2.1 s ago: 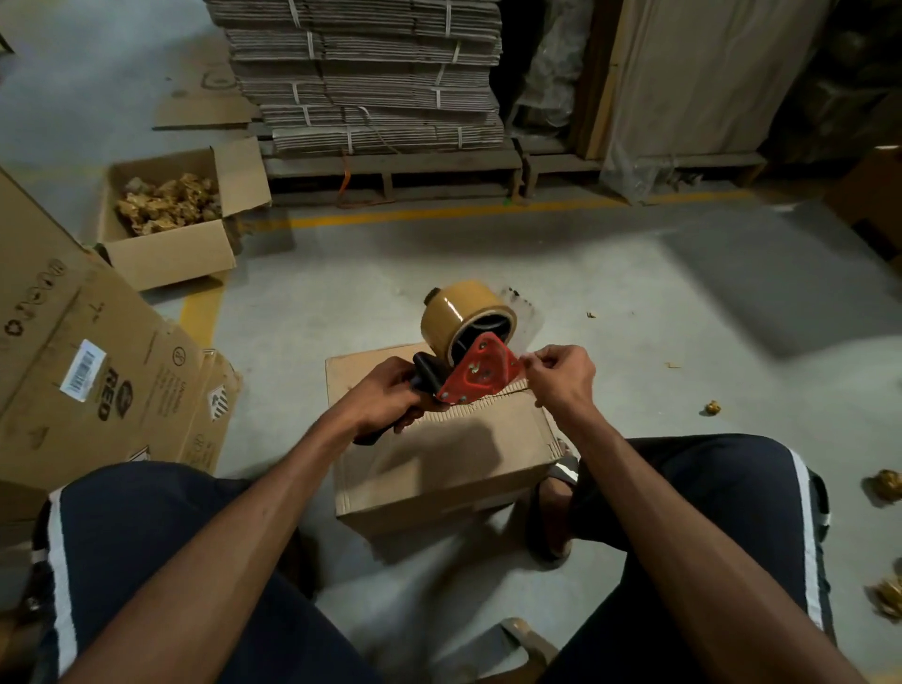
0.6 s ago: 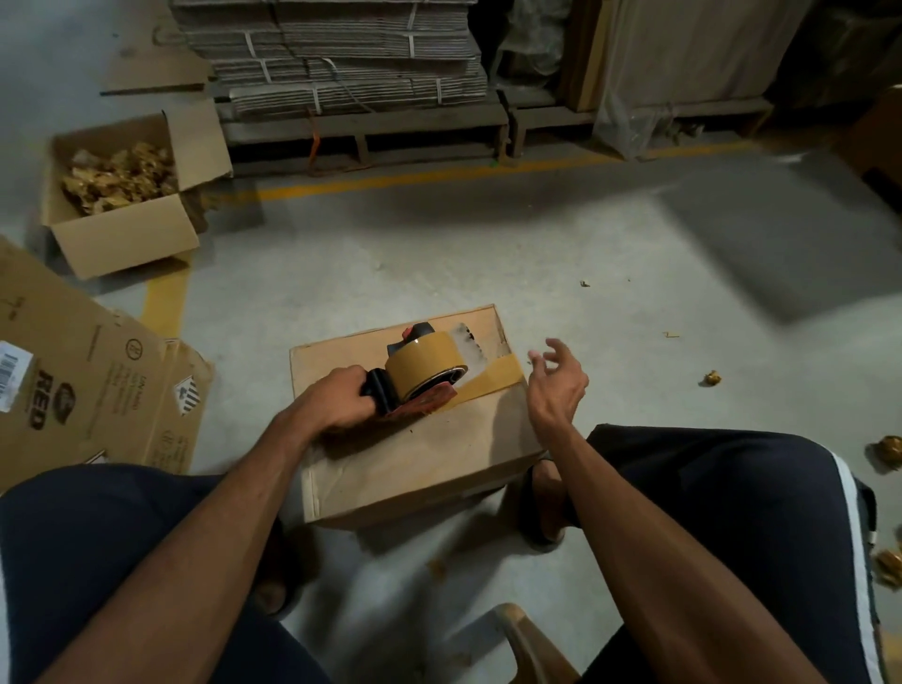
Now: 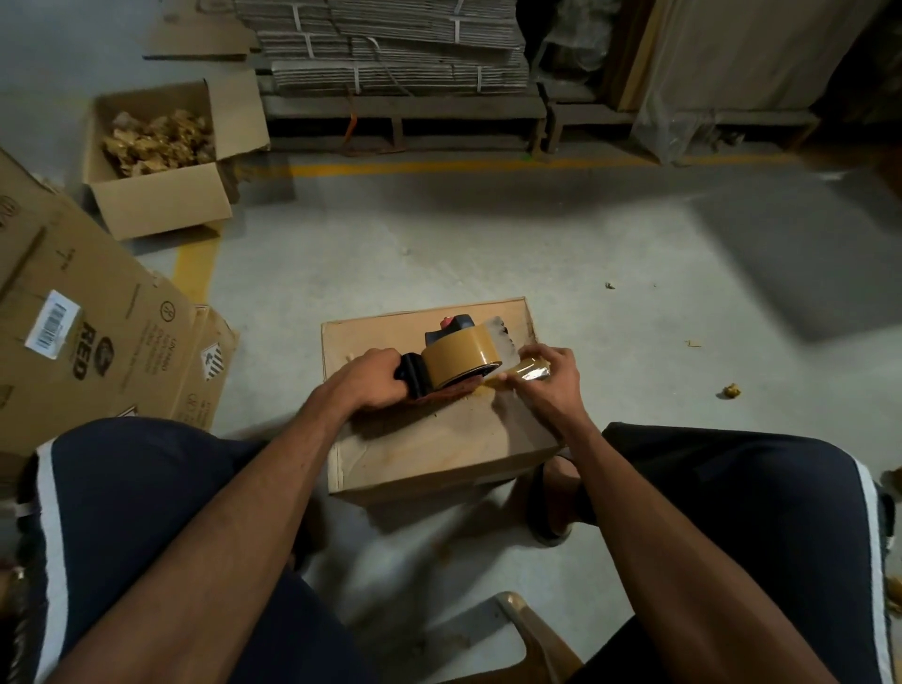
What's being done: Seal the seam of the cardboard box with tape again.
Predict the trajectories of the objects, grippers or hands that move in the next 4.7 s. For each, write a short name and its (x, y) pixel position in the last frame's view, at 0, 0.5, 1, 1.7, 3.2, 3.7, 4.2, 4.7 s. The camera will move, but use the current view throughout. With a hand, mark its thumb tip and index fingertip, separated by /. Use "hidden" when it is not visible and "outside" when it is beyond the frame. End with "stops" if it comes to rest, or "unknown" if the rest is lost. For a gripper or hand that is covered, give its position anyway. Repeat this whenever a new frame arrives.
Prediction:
red tape dispenser with brown tape roll: (451, 362) (449, 357) (416, 366) (329, 379) (373, 370) (362, 370) (384, 368) (400, 407)
small closed cardboard box: (440, 405) (440, 405) (440, 405) (440, 405) (440, 405) (440, 405) (464, 397) (480, 398)
left hand: (405, 385)/(402, 379) (400, 380)/(396, 374) (363, 382)/(358, 381) (275, 405)/(264, 406) (313, 381)/(300, 372) (298, 386)/(291, 390) (334, 404)/(315, 401) (349, 456)/(338, 451)
right hand: (496, 376)/(518, 355) (525, 352)/(525, 334) (534, 347)/(527, 333) (520, 370)/(524, 349) (440, 394)/(437, 381) (366, 430)/(385, 423) (361, 452)/(407, 405) (403, 521)/(420, 466)

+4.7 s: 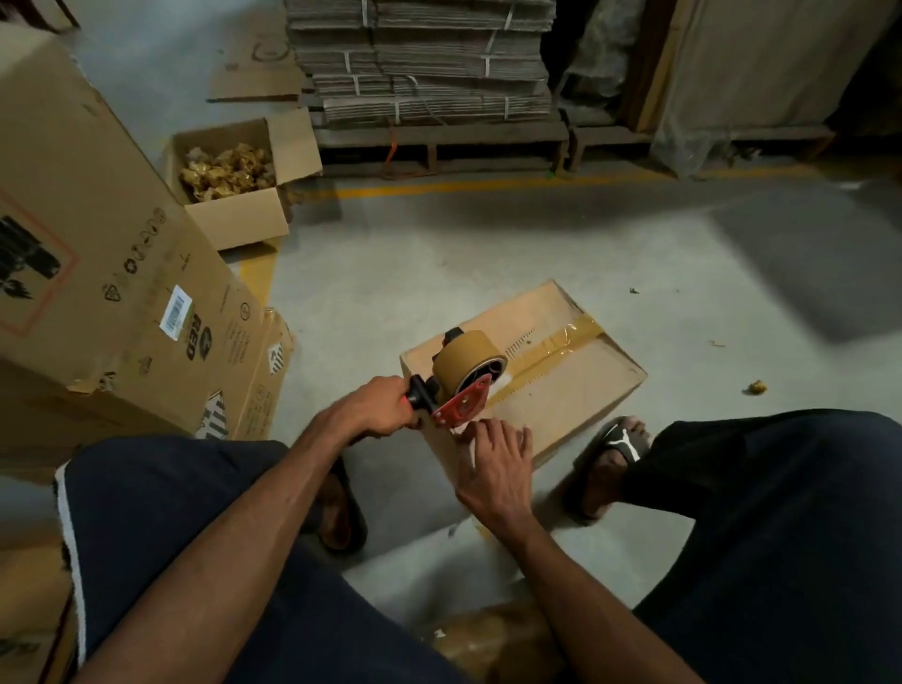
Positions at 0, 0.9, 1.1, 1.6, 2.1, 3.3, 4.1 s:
red tape dispenser with brown tape roll: (459, 378) (505, 391) (505, 391) (484, 422) (491, 424) (492, 415) (494, 365)
small closed cardboard box: (523, 378) (540, 363) stops
left hand: (417, 419)/(409, 414) (496, 450)/(486, 461) (494, 451)/(482, 460) (470, 492)/(457, 496) (479, 487)/(470, 493) (477, 473)/(471, 480) (483, 415)/(480, 425)
right hand: (459, 482)/(473, 435) (522, 445)/(546, 398) (523, 438)/(542, 387) (533, 442)/(545, 387) (514, 429)/(537, 377) (515, 438)/(532, 377) (507, 426)/(531, 369)

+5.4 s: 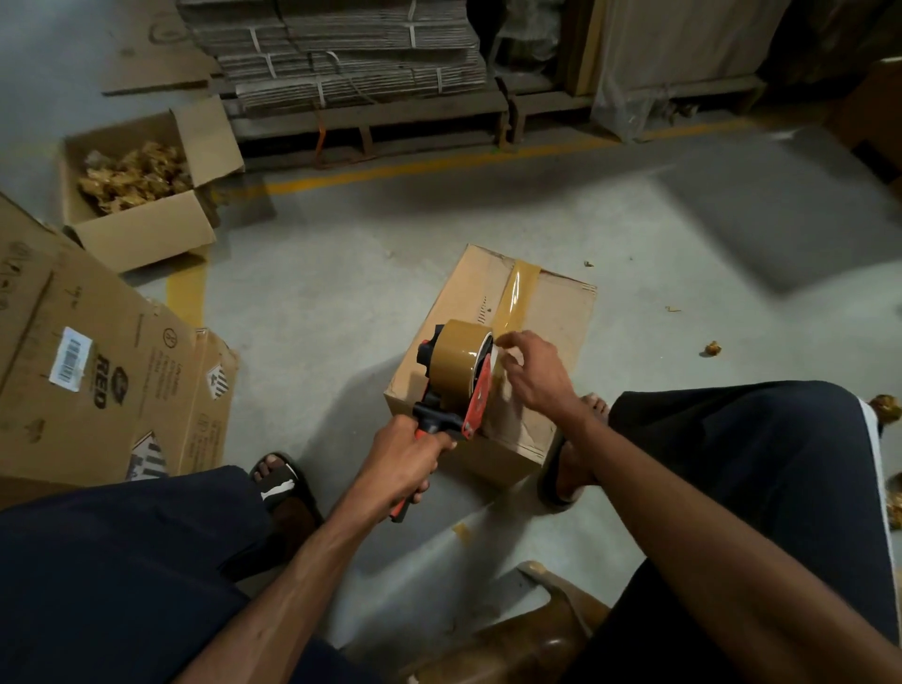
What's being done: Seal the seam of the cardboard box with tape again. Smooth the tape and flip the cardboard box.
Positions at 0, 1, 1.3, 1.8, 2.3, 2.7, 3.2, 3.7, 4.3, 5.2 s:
red tape dispenser with brown tape roll: (455, 378) (454, 464) (452, 477) (396, 500) (346, 448) (344, 470) (341, 477) stops
small closed cardboard box: (496, 353) (496, 353) (496, 353) (496, 353) (496, 353) (496, 353) (487, 361) (470, 357) (465, 381) (461, 385)
left hand: (450, 440)/(445, 453) (418, 500)/(413, 504) (409, 511)/(404, 500) (378, 535)/(366, 533) (365, 474)/(356, 480) (405, 472)/(400, 470) (454, 423)/(450, 422) (425, 417)/(414, 415) (424, 422)/(416, 389) (465, 384)/(463, 369)
right hand: (503, 347)/(499, 344) (434, 513)/(483, 444) (436, 523)/(484, 457) (467, 463)/(487, 408) (458, 428)/(471, 408) (455, 431)/(467, 413) (482, 438)/(502, 411) (446, 464)/(431, 443) (445, 428)/(448, 395) (491, 381)/(495, 371)

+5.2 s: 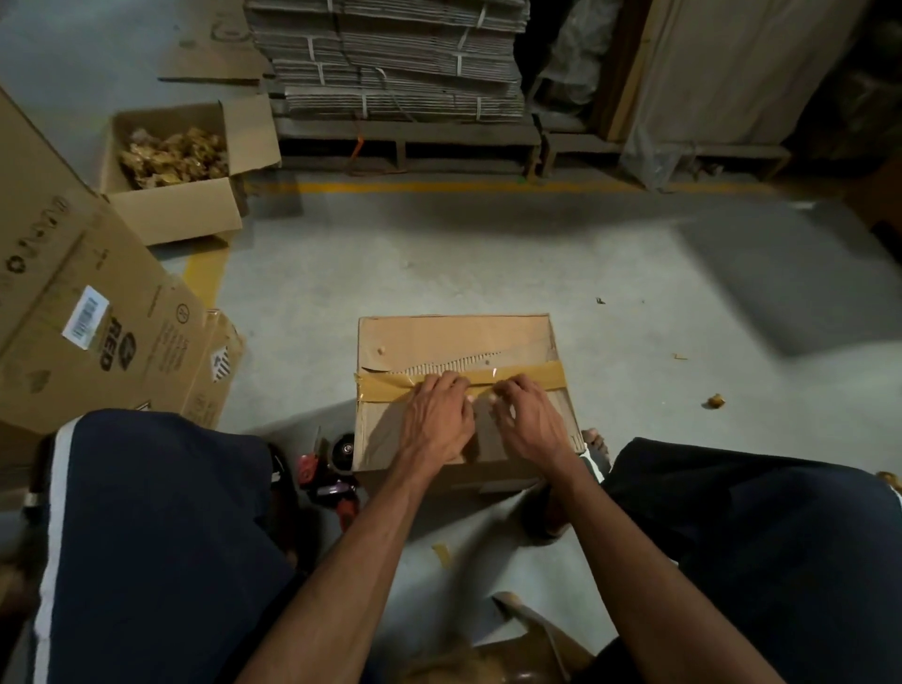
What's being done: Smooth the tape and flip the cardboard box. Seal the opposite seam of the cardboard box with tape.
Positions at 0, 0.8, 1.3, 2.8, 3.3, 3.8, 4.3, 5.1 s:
red tape dispenser with brown tape roll: (330, 474) (330, 474) (330, 474) (330, 474) (330, 474) (326, 459) (323, 454) (328, 220)
small closed cardboard box: (462, 398) (462, 398) (471, 402) (446, 412) (463, 415) stops
left hand: (467, 397)/(466, 383) (515, 455)/(486, 390) (433, 454)/(474, 414) (429, 452)/(391, 393) (412, 444)/(373, 395) (360, 487)/(364, 500) (343, 462)/(348, 473) (359, 272)/(366, 277)
right hand: (493, 398)/(498, 390) (545, 405)/(547, 385) (548, 434)/(549, 419) (476, 470)/(550, 422) (439, 465)/(460, 395) (360, 464)/(366, 420) (368, 473)/(370, 428) (448, 284)/(441, 280)

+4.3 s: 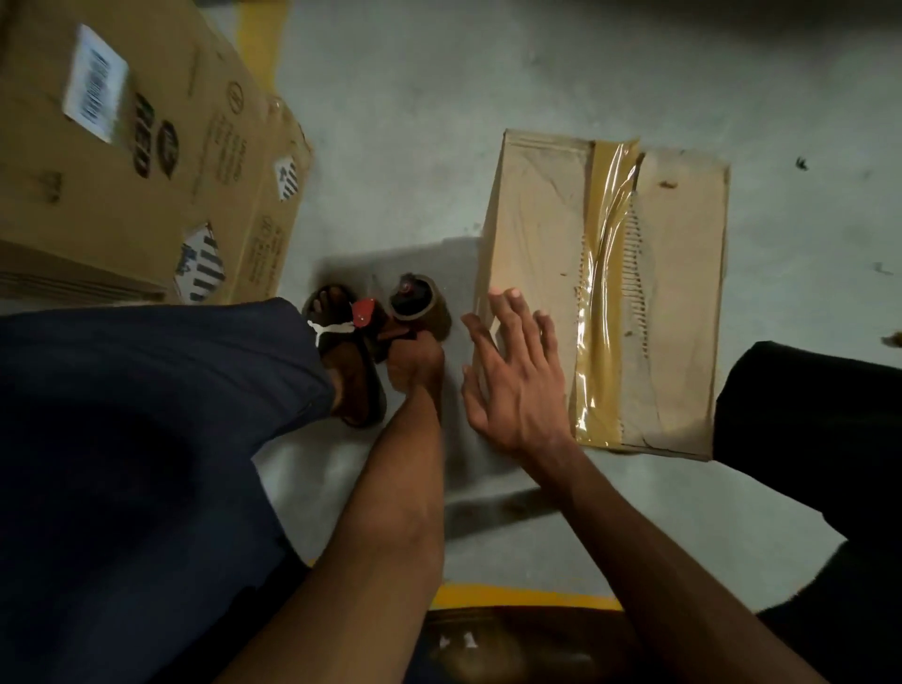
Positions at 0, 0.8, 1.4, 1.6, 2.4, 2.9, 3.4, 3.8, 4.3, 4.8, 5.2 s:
red tape dispenser with brown tape roll: (403, 316) outside outside outside outside outside (838, 25) (857, 0) (721, 21) (690, 71) (707, 68)
left hand: (426, 332)/(429, 341) (595, 40)/(616, 55) (695, 59)/(673, 77) (703, 71)/(682, 83) (673, 102)/(649, 114) (664, 124)/(647, 131) (684, 181)/(664, 188) (695, 103)/(690, 121) (626, 75)/(605, 75) (594, 94)/(585, 87) (615, 95)/(598, 92)
right hand: (468, 370)/(476, 312) (753, 105)/(725, 92) (789, 2)/outside outside (830, 36)/(675, 175) (764, 138)/(764, 158) (814, 155)/(797, 161) (855, 100)/(850, 126) (799, 127)/(805, 127) (751, 160)/(801, 139) (753, 167)/(802, 144)

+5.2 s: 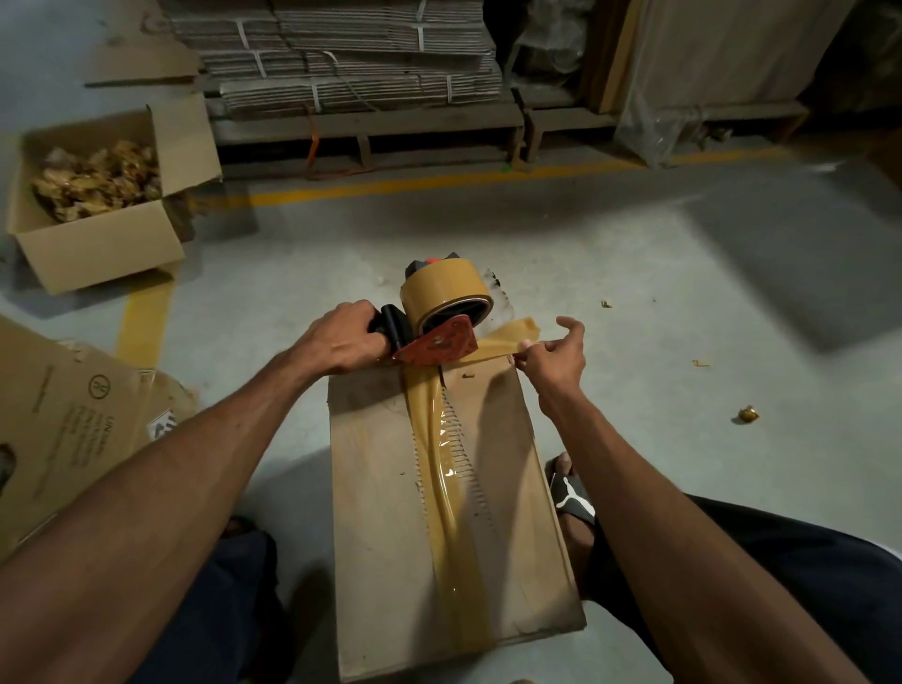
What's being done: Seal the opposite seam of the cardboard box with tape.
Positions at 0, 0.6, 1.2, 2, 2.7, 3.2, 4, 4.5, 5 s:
red tape dispenser with brown tape roll: (440, 316) (442, 318) (445, 320) (441, 320) (441, 320) (440, 319) (441, 320) (403, 326) (274, 399)
small closed cardboard box: (448, 508) (448, 508) (448, 508) (448, 508) (448, 508) (448, 508) (448, 508) (449, 496) (420, 497)
left hand: (389, 341)/(378, 342) (391, 345)/(380, 336) (394, 343)/(381, 339) (392, 341)/(382, 335) (393, 345)/(383, 336) (392, 345)/(382, 336) (398, 359)/(396, 325) (354, 376)/(354, 360) (248, 477)/(248, 486)
right hand: (529, 348)/(556, 324) (521, 355)/(557, 335) (552, 351)/(536, 326) (501, 350)/(509, 360) (529, 339)/(521, 340) (523, 344)/(520, 331) (497, 342)/(501, 370) (440, 327)/(458, 343) (331, 373)/(343, 368)

